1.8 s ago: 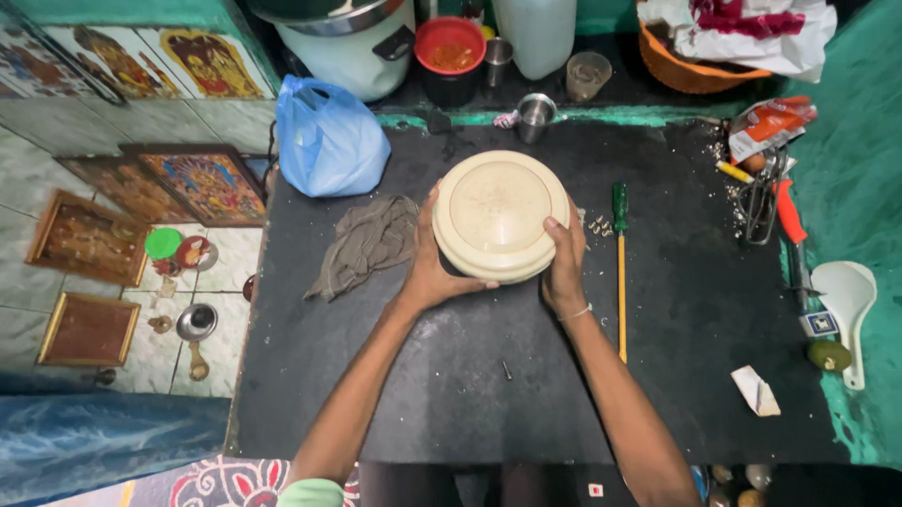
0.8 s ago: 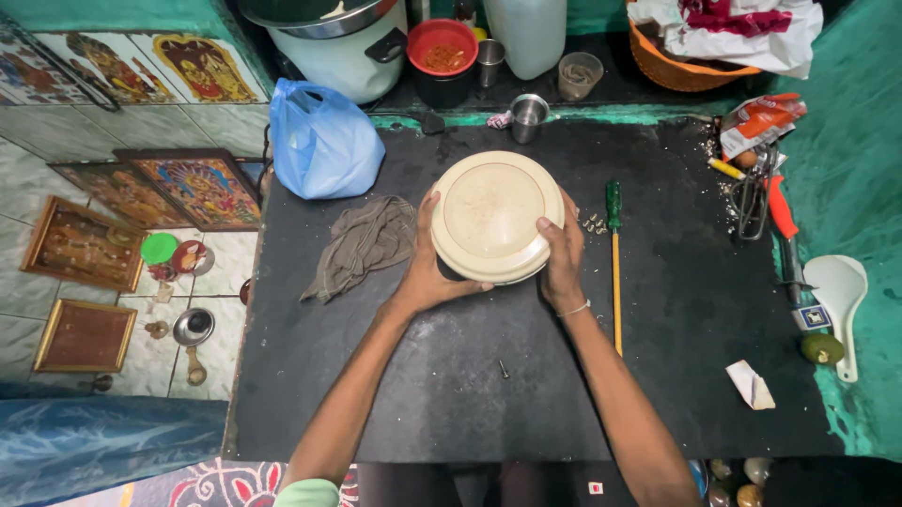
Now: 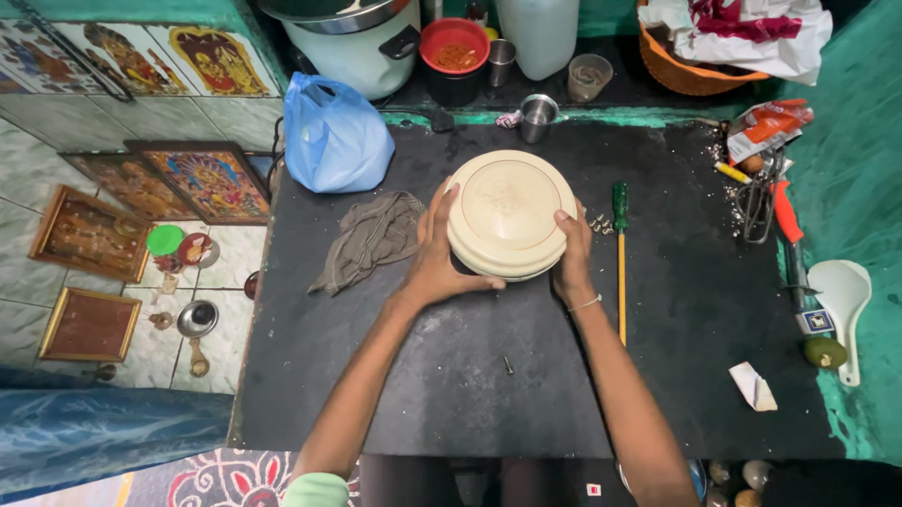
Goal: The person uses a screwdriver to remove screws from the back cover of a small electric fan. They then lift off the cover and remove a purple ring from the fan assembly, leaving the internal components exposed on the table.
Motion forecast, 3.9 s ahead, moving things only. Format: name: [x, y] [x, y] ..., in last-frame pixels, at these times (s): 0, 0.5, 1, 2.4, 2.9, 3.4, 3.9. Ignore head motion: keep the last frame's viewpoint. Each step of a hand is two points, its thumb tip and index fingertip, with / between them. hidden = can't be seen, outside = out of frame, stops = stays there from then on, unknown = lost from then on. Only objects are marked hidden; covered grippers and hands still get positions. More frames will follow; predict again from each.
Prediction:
cream round fan cover: [509, 228] [499, 237] [499, 236] [478, 235] stops
fan motor body with purple ring: [510, 211] [500, 222] [480, 256] [477, 245] hidden hidden hidden
green-handled yellow screwdriver: [622, 259] [622, 259] [622, 259] hidden [615, 266] [659, 213] [643, 163]
left hand: [498, 289]/[452, 188] [480, 262]/[456, 194] [475, 290]/[436, 190] [420, 221]/[418, 206] [420, 229]/[428, 205] [420, 226]/[427, 207] [416, 218]/[418, 202]
right hand: [561, 214]/[551, 189] [551, 222]/[540, 200] [495, 282]/[493, 240] [602, 202]/[608, 212] [610, 218]/[622, 217] [693, 175]/[676, 169] [716, 142]/[668, 148]

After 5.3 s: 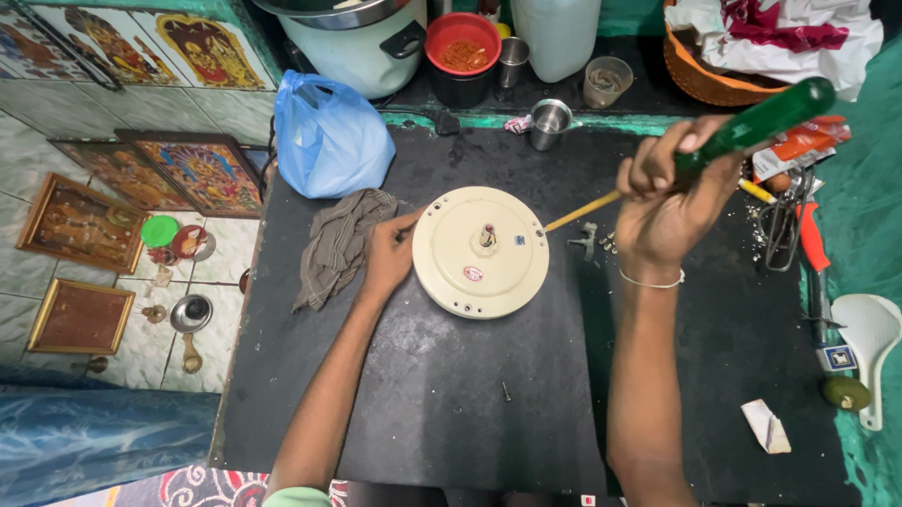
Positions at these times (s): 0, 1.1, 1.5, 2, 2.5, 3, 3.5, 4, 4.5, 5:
green-handled yellow screwdriver: [662, 177] [646, 140] [628, 136] [626, 134] [629, 139] [621, 143] [610, 129] [612, 124] stops
right hand: [738, 146]/[681, 158] [707, 115]/[665, 76] [692, 101]/[645, 103] [653, 110]/[654, 77] [701, 107]/[635, 104] [663, 97]/[612, 113] [664, 96]/[610, 99] [661, 96]/[612, 99] [654, 95]/[624, 82] [640, 95]/[638, 75]

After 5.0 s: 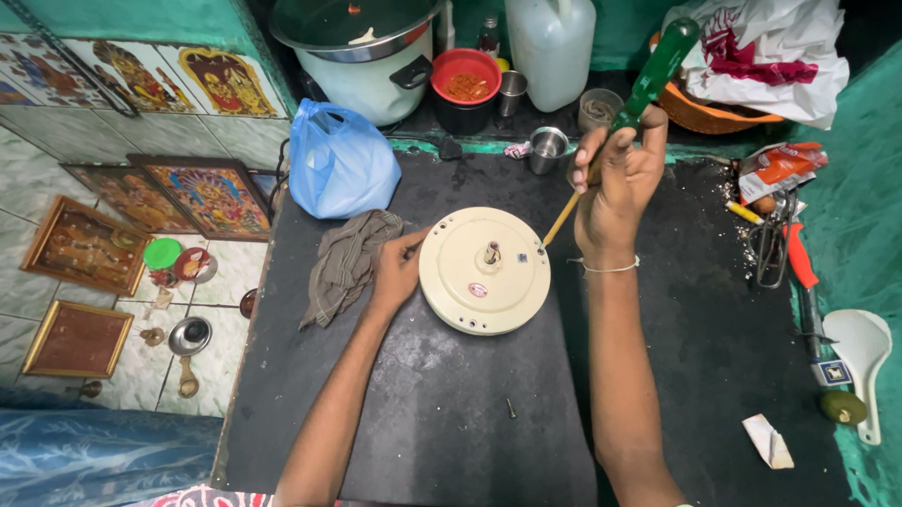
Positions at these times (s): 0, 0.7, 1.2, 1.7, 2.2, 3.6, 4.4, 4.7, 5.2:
cream round fan cover: [485, 269] [485, 269] [485, 269] [485, 269] [485, 269] [485, 269] [486, 267] [489, 266] [501, 252]
green-handled yellow screwdriver: [605, 154] [597, 154] [583, 156] [598, 150] [695, 152] [650, 285] stops
right hand: [626, 130]/[625, 112] [607, 127]/[611, 124] [598, 139]/[576, 145] [598, 148]/[587, 149] [686, 148]/[666, 152] [525, 332]/[536, 246] [546, 314]/[540, 239] [551, 260]/[533, 245] [572, 253]/[552, 245]

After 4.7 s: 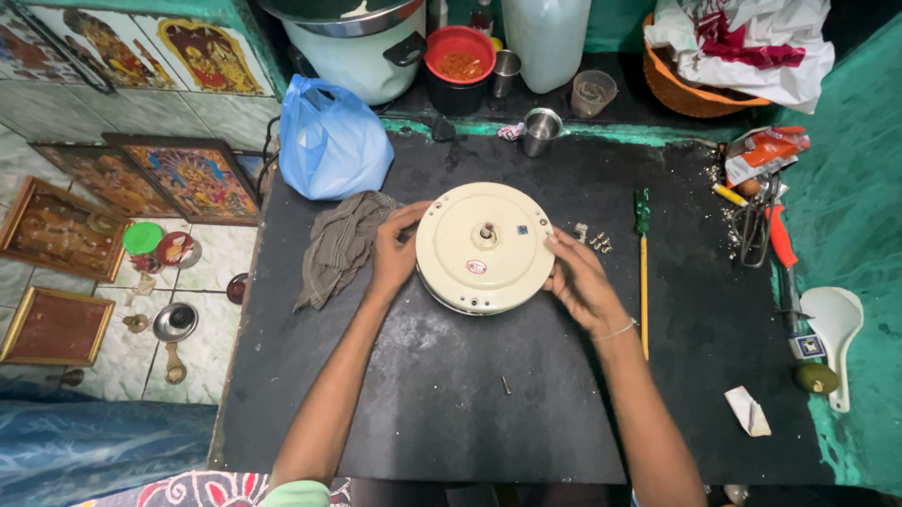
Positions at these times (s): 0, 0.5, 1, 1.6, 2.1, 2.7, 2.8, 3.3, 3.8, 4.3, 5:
cream round fan cover: [485, 246] [497, 232] [641, 177] [631, 180] [636, 182] [549, 206] [540, 209] [589, 204] [606, 200] [556, 211] [625, 196]
fan motor body with purple ring: [481, 258] [477, 260] [479, 252] [478, 252] [435, 294] [439, 263] stops
left hand: [429, 223]/[433, 206] [432, 222]/[436, 203] [426, 225]/[433, 198] [430, 217]/[434, 205] [414, 238]/[427, 230] [404, 217]/[410, 204] [404, 214]/[406, 200] [399, 207]/[402, 189] [522, 246]/[522, 208] [508, 225]/[530, 215] [500, 210]/[538, 183]
right hand: [548, 240]/[529, 226] [569, 233]/[548, 225] [700, 211]/[685, 193] [686, 213]/[676, 202] [690, 215]/[682, 205] [616, 218]/[600, 208] [608, 219]/[591, 209] [658, 216]/[642, 203] [645, 217]/[656, 197] [540, 267]/[552, 243] [659, 227]/[671, 216]

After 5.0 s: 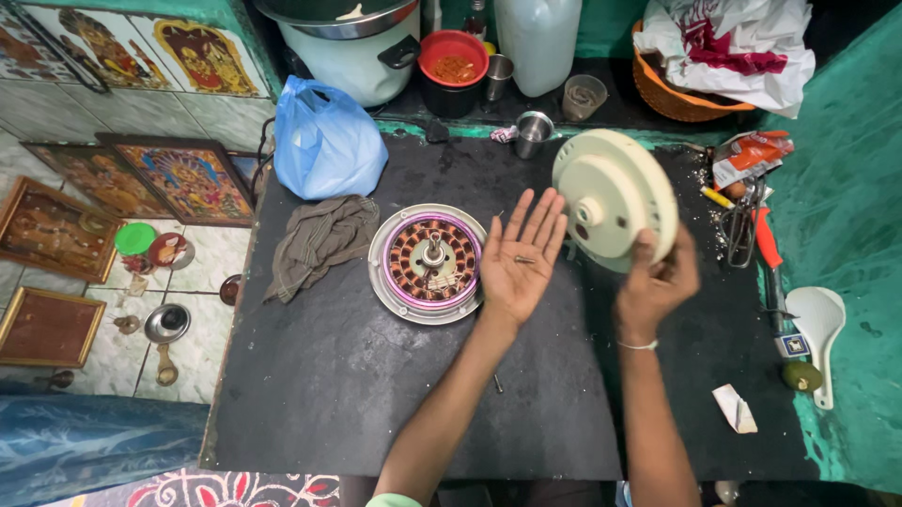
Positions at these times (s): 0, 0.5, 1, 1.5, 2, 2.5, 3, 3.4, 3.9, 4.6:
cream round fan cover: [613, 201] [584, 256] [555, 276] [549, 307] stops
small metal screw: [524, 261] [486, 258] [481, 259] [481, 260] [481, 261] [494, 267] [514, 277] [523, 281] [604, 254] [614, 266]
left hand: [493, 214]/[530, 188] [462, 213]/[487, 190] [462, 211]/[488, 195] [464, 215]/[492, 200] [465, 216]/[492, 202] [479, 220]/[503, 202] [492, 229]/[530, 213] [498, 234]/[537, 215] [525, 239]/[541, 217] [530, 241]/[541, 222]
right hand: [646, 231]/[658, 221] [649, 234]/[641, 229] [601, 246]/[595, 240] [588, 272]/[607, 296] [581, 278]/[602, 295] [591, 254]/[596, 258] [526, 289]/[528, 274] [536, 298]/[540, 276] [616, 263]/[618, 249] [612, 275]/[614, 263]

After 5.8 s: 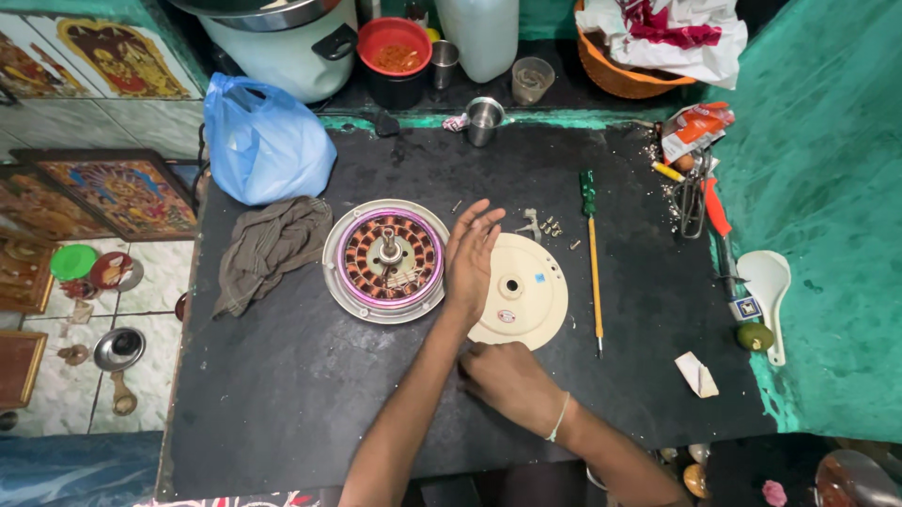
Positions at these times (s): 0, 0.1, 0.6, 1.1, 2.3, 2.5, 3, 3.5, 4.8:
small metal screw: hidden hidden [550, 267] [585, 248] hidden hidden hidden hidden hidden
small metal screw: [457, 206] [457, 206] [457, 206] [457, 206] [457, 206] [457, 206] [487, 198] [577, 239] hidden
left hand: [476, 226]/[483, 204] [476, 225]/[483, 203] [476, 225]/[484, 204] [474, 225]/[484, 206] [551, 279]/[554, 277] [546, 278]/[546, 279] [550, 279]/[548, 277] stops
right hand: [470, 387]/[476, 374] [481, 384]/[478, 373] [561, 277]/[557, 262] [590, 256]/[591, 243] [525, 212]/[526, 203] [474, 204]/[461, 187] [498, 202]/[498, 191] [587, 242]/[586, 230] [558, 238]/[562, 227]

